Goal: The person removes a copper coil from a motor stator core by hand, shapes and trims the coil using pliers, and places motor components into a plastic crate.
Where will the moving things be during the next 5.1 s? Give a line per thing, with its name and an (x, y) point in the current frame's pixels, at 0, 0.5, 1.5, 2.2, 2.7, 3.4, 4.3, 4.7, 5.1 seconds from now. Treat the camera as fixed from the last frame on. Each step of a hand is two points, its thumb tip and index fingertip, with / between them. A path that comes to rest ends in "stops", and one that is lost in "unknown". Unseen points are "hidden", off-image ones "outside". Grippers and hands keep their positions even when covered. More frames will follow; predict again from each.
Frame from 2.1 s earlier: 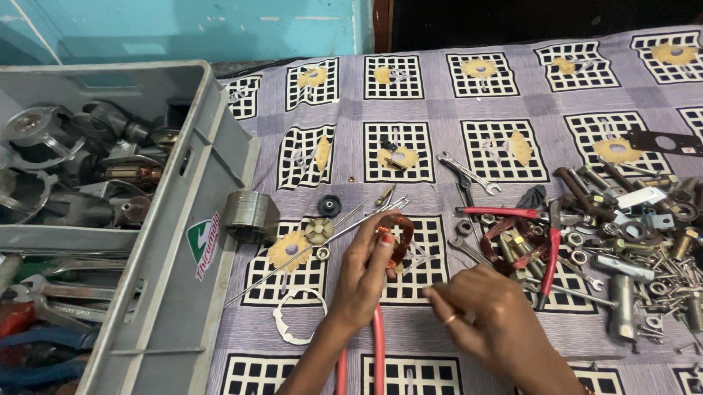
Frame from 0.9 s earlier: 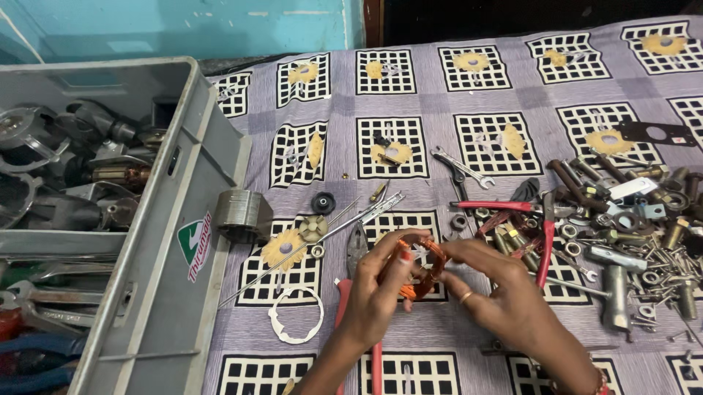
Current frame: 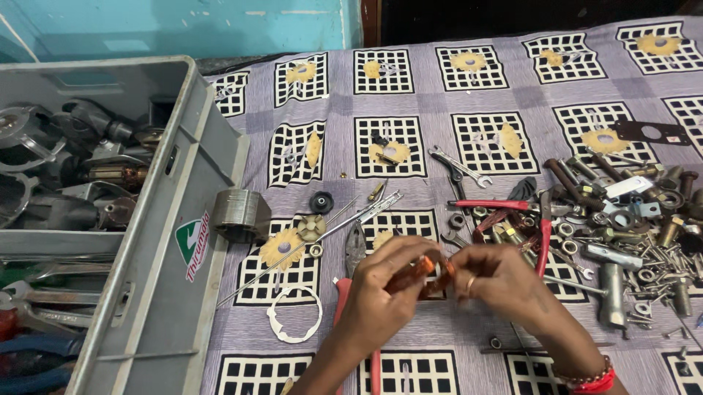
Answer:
copper wire coil: (428, 275) (440, 286) (382, 230) (399, 239) (325, 210) (397, 234) (414, 254) (410, 269) (423, 275)
left hand: (421, 276)/(435, 250) (416, 284)/(447, 252) (372, 226)/(370, 196) (395, 244)/(398, 204) (326, 212)/(321, 174) (398, 249)/(400, 200) (400, 252)/(434, 242) (383, 258)/(433, 245) (402, 272)/(445, 257)
right hand: (455, 281)/(450, 284) (548, 215)/(542, 204) (606, 248)/(610, 181) (449, 267)/(446, 253) (513, 251)/(527, 207) (443, 276)/(440, 257) (459, 275)/(462, 252) (447, 278)/(430, 281) (449, 278)/(447, 281)

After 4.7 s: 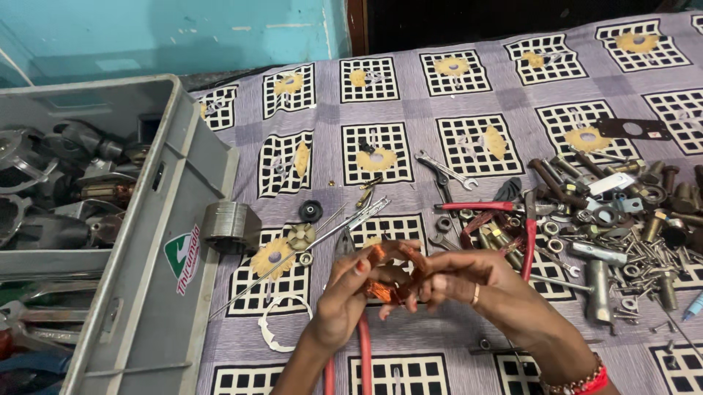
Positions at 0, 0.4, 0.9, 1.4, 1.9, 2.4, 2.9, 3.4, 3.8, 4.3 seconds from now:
copper wire coil: (395, 272) (410, 278) (392, 290) (351, 263) (364, 248) (393, 268) (385, 264) (399, 259) (407, 266) (402, 265)
left hand: (366, 263)/(417, 248) (385, 275)/(430, 259) (361, 287)/(419, 276) (323, 252)/(377, 243) (335, 235)/(380, 212) (374, 245)/(413, 237) (390, 255)/(383, 216) (377, 248)/(379, 224) (401, 260)/(406, 242) (393, 257)/(401, 238)
right hand: (433, 280)/(417, 283) (437, 279)/(436, 283) (521, 216)/(522, 211) (582, 203)/(606, 203) (514, 241)/(514, 222) (416, 295)/(414, 243) (411, 286)/(417, 251) (417, 278)/(416, 246) (431, 263)/(427, 241) (416, 279)/(413, 262)

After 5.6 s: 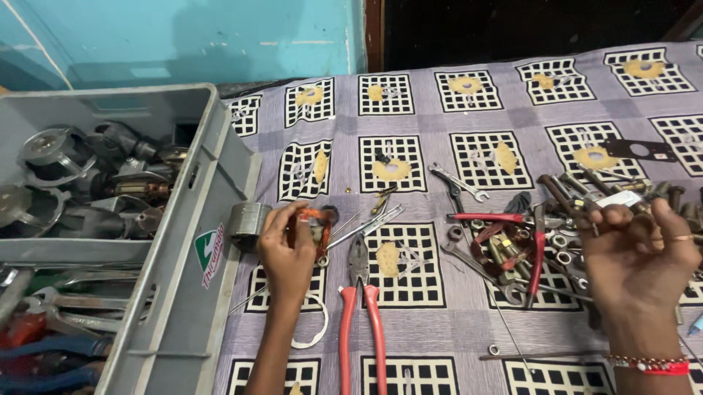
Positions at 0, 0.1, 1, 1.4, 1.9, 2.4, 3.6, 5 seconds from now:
copper wire coil: (314, 229) (315, 229) (384, 275) (387, 275) (391, 278) stops
left hand: (302, 220)/(307, 202) (315, 219)/(317, 206) (373, 258)/(385, 250) (379, 258)/(389, 251) (387, 261)/(400, 258) (394, 266)/(406, 259) (399, 268)/(402, 247) (398, 262)/(405, 256)
right hand: (661, 208)/(648, 240) (635, 204)/(629, 224) (430, 284)/(423, 266) (435, 285)/(423, 267) (431, 284)/(425, 282) (435, 279)/(433, 272) (419, 274)/(419, 252) (419, 271)/(417, 258)

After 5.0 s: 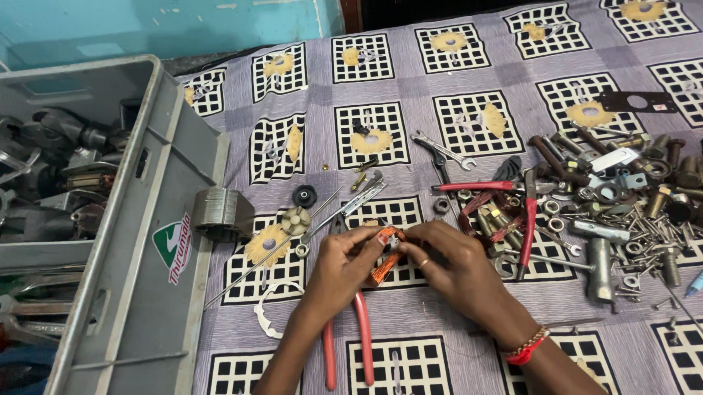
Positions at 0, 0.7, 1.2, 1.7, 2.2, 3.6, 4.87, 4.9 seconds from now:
copper wire coil: (383, 256) (396, 260) (401, 277) (405, 279) (397, 280) stops
large red-handled combination pliers: (343, 294) (343, 294) (343, 294) (343, 294) (343, 294) (446, 203) (472, 226) (473, 226)
left hand: (384, 242)/(393, 236) (411, 275)/(405, 231) (389, 262)/(399, 239) (391, 260)/(398, 249) (347, 235)/(330, 239) (433, 204)/(424, 186) (457, 220)/(452, 194) (458, 220)/(451, 196)
right hand: (407, 252)/(405, 237) (419, 248)/(426, 243) (505, 193)/(526, 193) (508, 209)/(537, 197) (516, 204)/(534, 197) (464, 287)/(463, 278) (487, 308)/(442, 274) (487, 309)/(441, 272)

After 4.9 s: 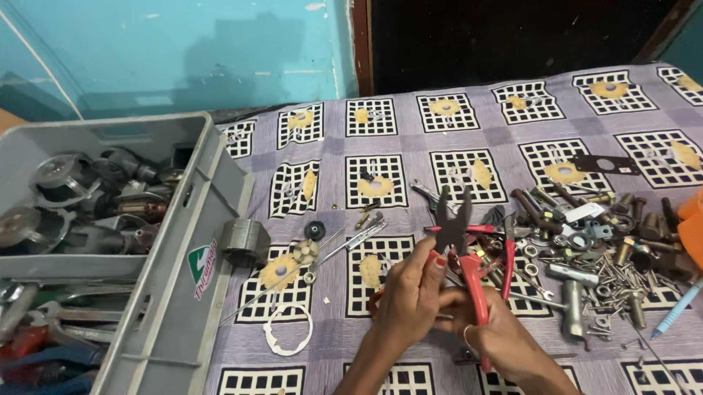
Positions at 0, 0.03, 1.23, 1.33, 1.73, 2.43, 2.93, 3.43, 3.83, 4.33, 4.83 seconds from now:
copper wire coil: (387, 304) (387, 304) (358, 278) (358, 278) (364, 277) (365, 276) (365, 274) (383, 308) (386, 308) (381, 282) (369, 286)
large red-handled combination pliers: (457, 263) (457, 264) (435, 278) (433, 279) (433, 277) (431, 284) (447, 291) (468, 276) (459, 267) (423, 293) (423, 289)
left hand: (441, 256)/(439, 235) (442, 256)/(438, 237) (379, 306)/(347, 241) (378, 307)/(347, 241) (381, 308)/(350, 244) (380, 306)/(349, 253) (382, 306)/(349, 235) (382, 292)/(387, 268) (389, 306)/(399, 280) (371, 272)/(374, 261) (367, 272)/(367, 262)
right hand: (470, 338)/(431, 306) (470, 339)/(430, 304) (486, 311)/(455, 279) (484, 312)/(456, 279) (473, 311)/(454, 277) (474, 315)/(457, 281) (476, 326)/(463, 284) (481, 323)/(465, 315) (474, 311)/(458, 303) (440, 302)/(442, 294) (385, 290)/(388, 264)

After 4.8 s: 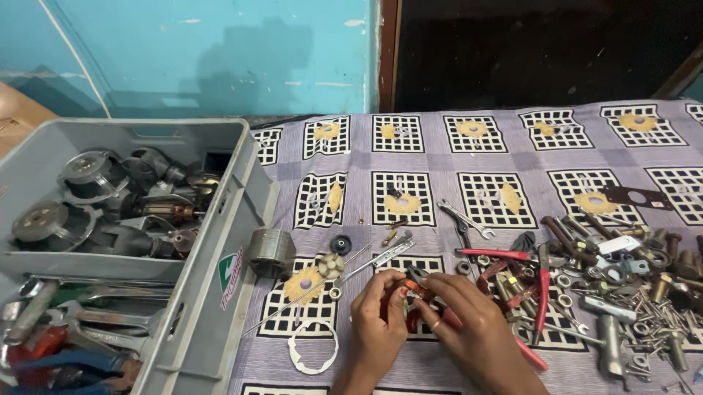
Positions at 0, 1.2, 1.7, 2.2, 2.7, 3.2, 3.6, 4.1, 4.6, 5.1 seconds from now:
copper wire coil: (409, 303) (416, 309) (414, 307) (414, 309) (422, 305) (434, 325) (407, 300) (409, 300) (436, 306) (420, 308)
left hand: (400, 288)/(400, 278) (410, 291)/(412, 280) (407, 289)/(407, 277) (406, 290)/(410, 279) (413, 296)/(422, 284) (432, 309)/(439, 306) (402, 285)/(406, 275) (405, 288)/(411, 278) (414, 315)/(438, 299) (417, 315)/(427, 297)
right hand: (421, 308)/(425, 281) (420, 307)/(426, 279) (424, 303)/(425, 281) (421, 299)/(422, 280) (441, 290)/(436, 285) (439, 300)/(425, 301) (418, 315)/(420, 298) (440, 303)/(436, 284) (445, 288)/(441, 278) (440, 292)/(440, 273)

